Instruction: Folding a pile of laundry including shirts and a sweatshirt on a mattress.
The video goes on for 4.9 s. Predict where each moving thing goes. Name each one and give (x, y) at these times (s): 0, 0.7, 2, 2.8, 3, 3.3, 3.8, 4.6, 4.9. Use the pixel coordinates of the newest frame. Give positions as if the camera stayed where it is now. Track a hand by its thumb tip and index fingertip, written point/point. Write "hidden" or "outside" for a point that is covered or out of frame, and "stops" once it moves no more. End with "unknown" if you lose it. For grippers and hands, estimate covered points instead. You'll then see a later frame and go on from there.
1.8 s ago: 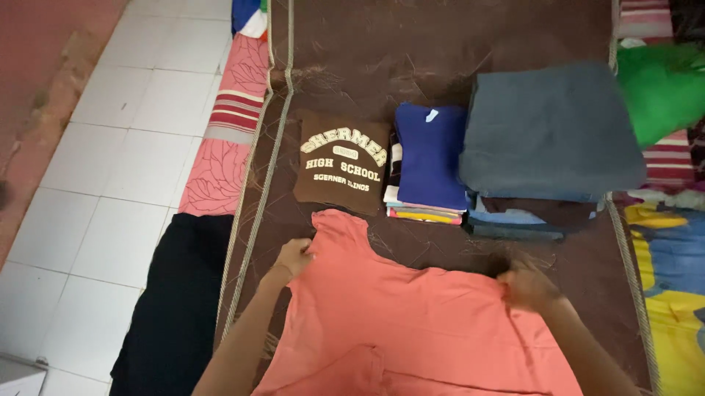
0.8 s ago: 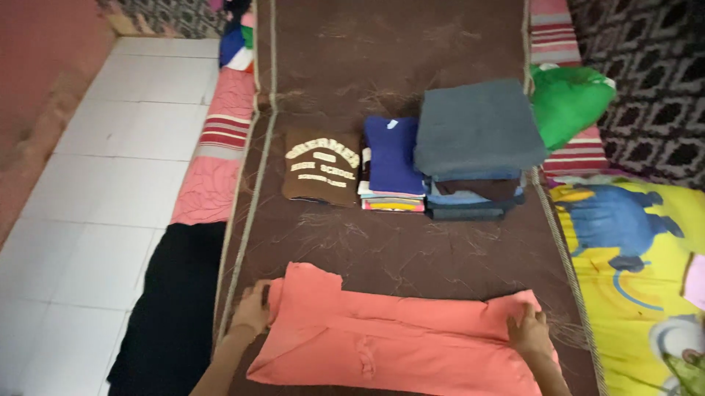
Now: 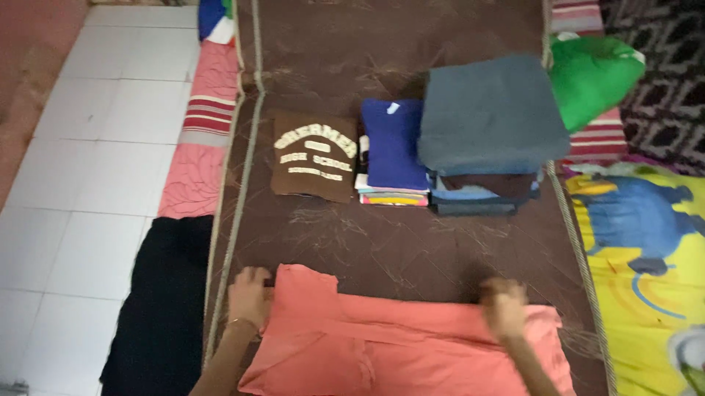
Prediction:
coral pink T-shirt: (408, 348) (396, 340) (411, 351) (382, 352) (378, 349) (353, 342) (325, 333) (320, 330) (310, 278)
left hand: (265, 291)/(260, 277) (271, 298)/(278, 292) (282, 306)/(276, 291) (448, 388)/(453, 354) (444, 348)/(439, 326) (358, 299)/(373, 295) (286, 315)/(277, 294) (305, 329)/(302, 319) (280, 246)/(328, 248)
right hand: (488, 298)/(486, 283) (298, 337)/(306, 332) (376, 348)/(385, 329) (504, 340)/(533, 332) (489, 332)/(495, 314) (382, 325)/(393, 306) (267, 356)/(277, 315) (357, 307)/(359, 303) (308, 314)/(311, 298)

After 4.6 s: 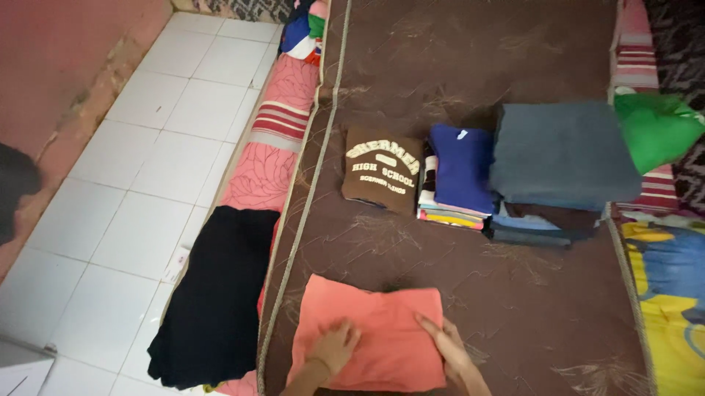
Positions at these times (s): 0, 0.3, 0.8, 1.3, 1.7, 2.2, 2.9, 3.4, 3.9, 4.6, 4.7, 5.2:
coral pink T-shirt: (372, 337) (396, 277) (409, 322) (401, 328) (400, 326) (399, 327) (399, 325) (402, 317) (412, 274) (436, 167) (441, 169) (443, 176)
left hand: (355, 333)/(349, 325) (351, 248)/(390, 258) (373, 301)/(364, 280) (368, 273)/(376, 254) (369, 259)/(372, 261) (365, 258)/(370, 260) (382, 264)/(366, 249) (385, 305)/(363, 298) (394, 246)/(385, 226) (424, 127)/(414, 112) (431, 130)/(422, 117) (441, 171)/(424, 164)
right hand: (417, 317)/(414, 316) (396, 309)/(396, 296) (413, 352)/(405, 331) (442, 278)/(449, 267) (446, 276)/(448, 268) (440, 277)/(444, 277) (444, 278)/(455, 273) (426, 322)/(439, 329) (450, 255)/(450, 246) (473, 148)/(474, 123) (477, 155)/(479, 125) (480, 167)/(481, 142)

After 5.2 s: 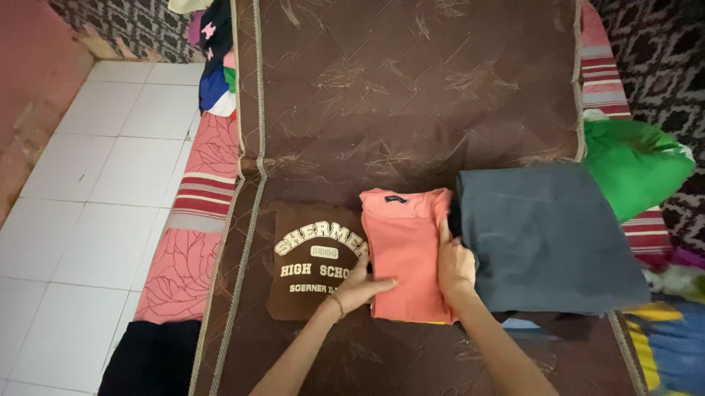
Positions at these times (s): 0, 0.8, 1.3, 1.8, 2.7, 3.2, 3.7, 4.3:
black "Mind Matters" T-shirt: (152, 360) (152, 360) (152, 360) (152, 360) (152, 360) outside outside outside
left hand: (395, 280)/(377, 255) (398, 245)/(387, 223) (388, 264)/(366, 244) (364, 283)/(356, 277) outside outside outside outside
right hand: (451, 247)/(448, 215) (425, 272)/(441, 249) (405, 252)/(420, 222) (416, 319)/(437, 291) outside outside outside outside

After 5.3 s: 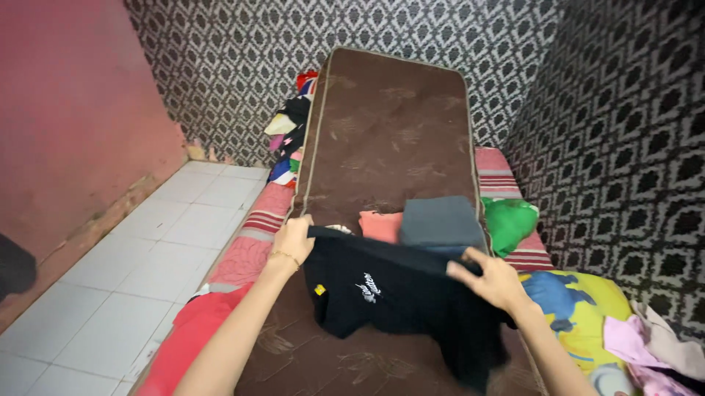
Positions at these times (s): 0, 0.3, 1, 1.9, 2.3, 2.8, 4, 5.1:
black "Mind Matters" T-shirt: (408, 295) (407, 302) (395, 348) (387, 359) (386, 360) (401, 320) (440, 293) (387, 363)
left hand: (309, 235)/(311, 227) (310, 236)/(316, 228) (299, 361)/(302, 357) (311, 372)/(296, 361) (302, 360)/(290, 360) (305, 275)/(308, 283) (291, 217)/(284, 208) (278, 395)/(286, 385)
right hand: (462, 269)/(468, 259) (520, 288)/(509, 267) outside/(491, 391) outside (465, 385)/outside (509, 311)/(503, 322) (584, 242)/(583, 241) outside

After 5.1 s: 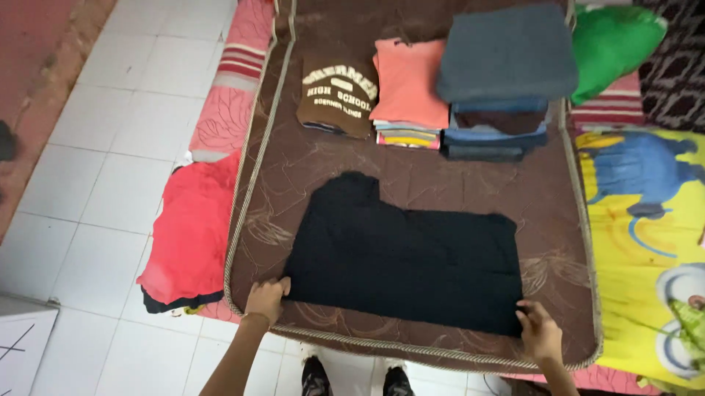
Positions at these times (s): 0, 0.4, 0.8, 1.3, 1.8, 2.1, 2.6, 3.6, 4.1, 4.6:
black "Mind Matters" T-shirt: (402, 259) (405, 273) (403, 260) (411, 268) (394, 267) (401, 287) (406, 290) (403, 285) (353, 277) (353, 268)
left hand: (276, 305)/(283, 294) (299, 298)/(300, 286) (332, 292)/(335, 271) (352, 201)/(327, 182) (324, 203)/(315, 190) (301, 288)/(307, 273) (306, 277)/(314, 258) (303, 237)/(295, 230) (308, 240)/(304, 246) (302, 277)/(301, 244)
right hand: (519, 314)/(521, 304) (511, 315)/(523, 309) (514, 294)/(523, 284) (484, 234)/(480, 207) (499, 263)/(498, 247) (503, 311)/(494, 297) (501, 290)/(534, 293) (509, 270)/(522, 275) (318, 268)/(331, 258) (388, 280)/(413, 278)

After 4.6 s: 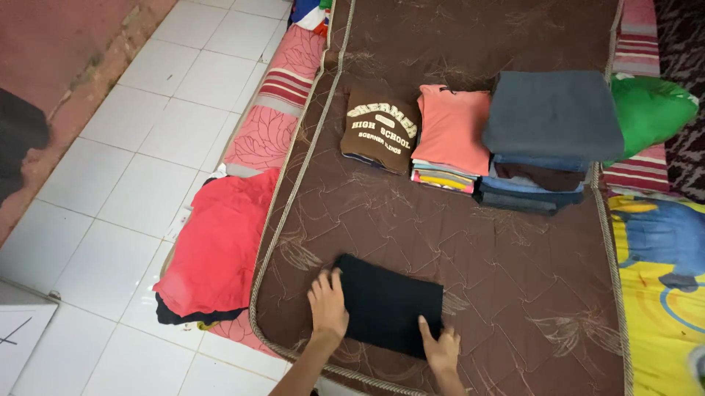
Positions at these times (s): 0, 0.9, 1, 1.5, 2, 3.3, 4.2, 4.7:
black "Mind Matters" T-shirt: (388, 304) (398, 282) (400, 280) (398, 279) (397, 266) (448, 137) (448, 126) (454, 115)
left hand: (336, 308)/(339, 273) (375, 273)/(371, 264) (371, 269)/(363, 268) (387, 253)/(372, 249) (378, 251)/(371, 247) (427, 137)/(418, 137) (434, 105)/(449, 79) (437, 125)/(428, 117)
right hand: (422, 321)/(446, 322) (398, 323)/(397, 308) (407, 319)/(418, 305) (428, 257)/(430, 260) (419, 260)/(425, 258) (476, 128)/(483, 113) (474, 129)/(481, 112) (445, 136)/(455, 117)

